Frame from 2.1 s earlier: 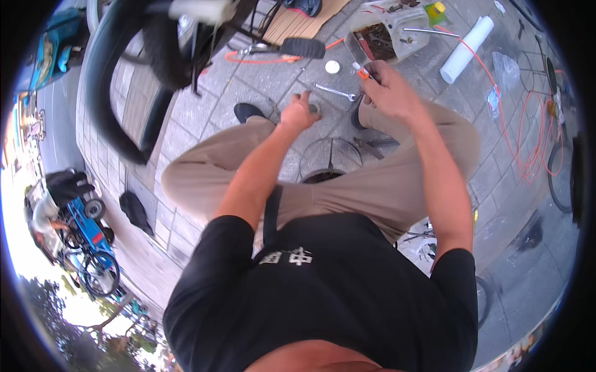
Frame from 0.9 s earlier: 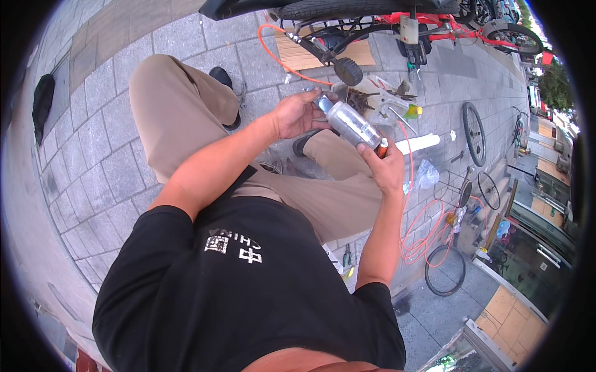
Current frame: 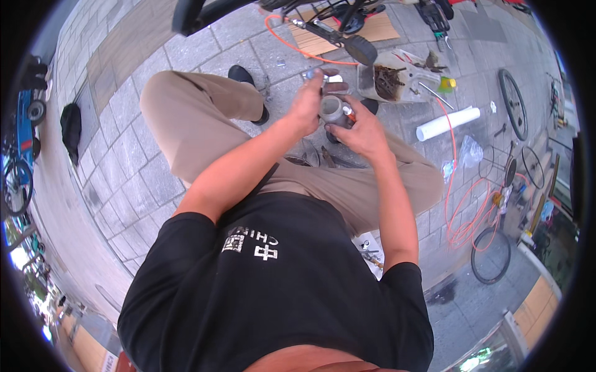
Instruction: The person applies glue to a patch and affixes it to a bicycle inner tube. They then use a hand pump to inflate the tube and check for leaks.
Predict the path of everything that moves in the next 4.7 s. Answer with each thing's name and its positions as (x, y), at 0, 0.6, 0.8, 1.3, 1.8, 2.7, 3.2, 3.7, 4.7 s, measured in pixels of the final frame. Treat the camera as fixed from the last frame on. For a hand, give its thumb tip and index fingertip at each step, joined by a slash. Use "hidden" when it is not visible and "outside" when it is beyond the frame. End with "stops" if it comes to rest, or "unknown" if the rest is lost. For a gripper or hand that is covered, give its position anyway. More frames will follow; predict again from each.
small clear plastic jar: (332, 109) (332, 102) (317, 99) stops
orange glue tube: (350, 114) (350, 110) (330, 100) (327, 107) (302, 101) hidden hidden hidden hidden
tire repair patch: (311, 75) (312, 84) (280, 68) (284, 100) (286, 95) (260, 72) hidden hidden hidden
left hand: (318, 70)/(337, 76) (302, 68)/(318, 71) (288, 65)/(302, 69) (289, 82)/(289, 88) (279, 77)/(295, 86) (264, 69)/(265, 83) (271, 108)/(267, 109) (292, 130)/(296, 129) (299, 129)/(294, 129)
right hand: (330, 127)/(345, 97) (326, 119)/(340, 92) (316, 114)/(324, 90) (323, 114)/(325, 102) (286, 102)/(287, 108) (317, 110)/(320, 117) (313, 94)/(320, 93) (285, 70)/(301, 69) (327, 106)/(333, 102)

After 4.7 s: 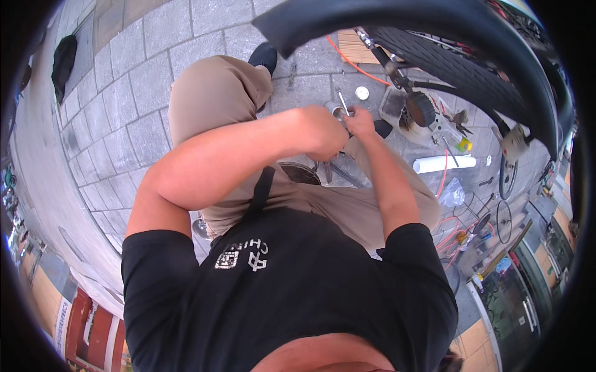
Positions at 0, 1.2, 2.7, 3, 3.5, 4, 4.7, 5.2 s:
tire repair patch: hidden (391, 172) (384, 187) (382, 182) (381, 180) (376, 179) (382, 172) (384, 172)
left hand: (323, 152)/(317, 148) (388, 171)/(387, 161) (381, 187)/(397, 185) (376, 181)/(394, 181) (381, 184)/(383, 174) (375, 175)/(374, 172) (379, 173)/(381, 167) (380, 177)/(378, 170)
right hand: (344, 114)/(349, 111) (386, 186)/(397, 171) (397, 190)/(395, 177) (394, 186)/(390, 177) (387, 185)/(384, 179) (383, 184)/(377, 181) (385, 181)/(382, 170) (385, 181)/(385, 171)

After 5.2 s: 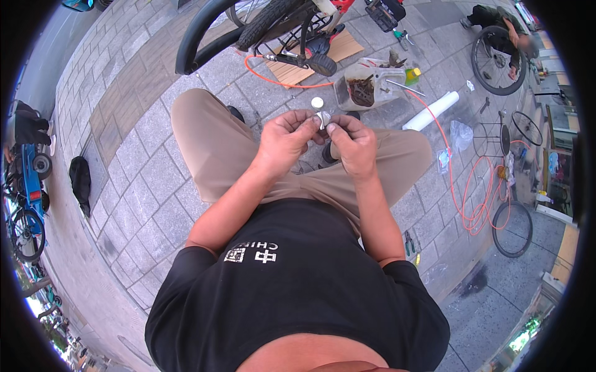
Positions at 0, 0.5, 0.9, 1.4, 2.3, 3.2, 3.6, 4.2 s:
tire repair patch: (323, 120) (321, 121) (328, 119) (348, 119) (302, 111) (269, 42) outside hidden
black bicycle inner tube: (198, 26) (198, 26) (198, 26) (198, 26) (198, 26) (198, 26) (241, 0) outside
silver foil patch backing: (320, 121) (316, 122) (315, 123) (276, 156) hidden hidden hidden hidden
left hand: (317, 122)/(319, 122) (312, 120)/(317, 123) (304, 122)/(311, 123) (251, 124)/(244, 111) (286, 118)/(282, 99) (189, 60)/(169, 44) (228, 47)/(192, 17) (225, 45)/(209, 7)
right hand: (331, 127)/(328, 121) (329, 129)/(323, 123) (340, 124)/(334, 120) (349, 112)/(342, 110) (315, 114)/(309, 112) (282, 53)/(275, 53) outside outside

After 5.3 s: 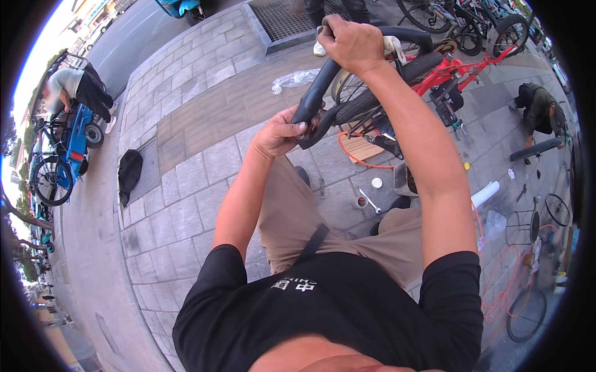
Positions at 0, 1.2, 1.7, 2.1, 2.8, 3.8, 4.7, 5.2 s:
tire repair patch: (320, 31) (317, 38) (373, 130) (363, 133) (364, 132) (365, 133) (372, 136) (368, 137)
black bicycle inner tube: (323, 79) (345, 90) (356, 83) (358, 81) (355, 83) (356, 78) (360, 64) (357, 67)
left hand: (307, 128)/(321, 105) (328, 149)/(342, 99) (350, 157)/(355, 103) (352, 159)/(356, 106) (349, 157)/(350, 103) (347, 157)/(346, 105) (341, 156)/(341, 102) (342, 158)/(340, 105)
right hand: (322, 31)/(330, 26) (325, 37)/(327, 29) (383, 126)/(379, 125) (372, 136)/(369, 137) (377, 141)/(370, 137) (373, 142)/(369, 139) (377, 143)/(374, 142) (370, 146)/(368, 143)

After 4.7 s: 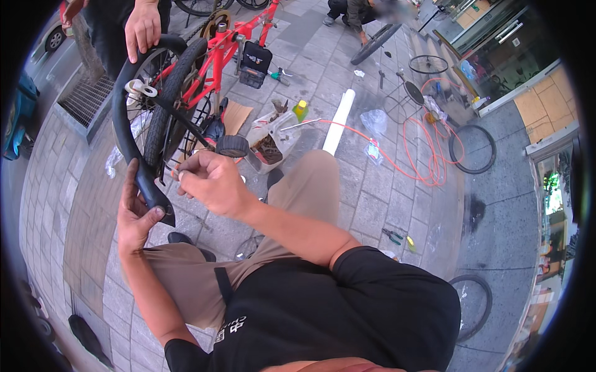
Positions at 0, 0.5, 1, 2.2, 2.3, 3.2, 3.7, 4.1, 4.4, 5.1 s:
tire repair patch: (173, 173) (173, 176) (170, 185) hidden hidden (170, 179) (160, 185) (174, 163) (171, 170) (165, 173)
black bicycle inner tube: (121, 121) (122, 126) (121, 125) (110, 106) (107, 106) (118, 111) (125, 117) (136, 137) (135, 136) (132, 134)
left hand: (165, 213)/(138, 162) (165, 215)/(139, 164) (162, 219)/(137, 165) (137, 200)/(118, 156) (134, 200)/(117, 156) (153, 214)/(129, 160) (163, 219)/(138, 163) (168, 217)/(148, 158) (167, 219)/(148, 158) (161, 218)/(144, 157)
right hand: (181, 176)/(181, 175) (180, 182)/(179, 180) (178, 189)/(176, 187) (212, 199)/(203, 190) (214, 200)/(204, 191) (180, 190)/(179, 189) (166, 187)/(164, 184) (182, 173)/(181, 168) (181, 182)/(178, 173) (177, 186)/(173, 175)

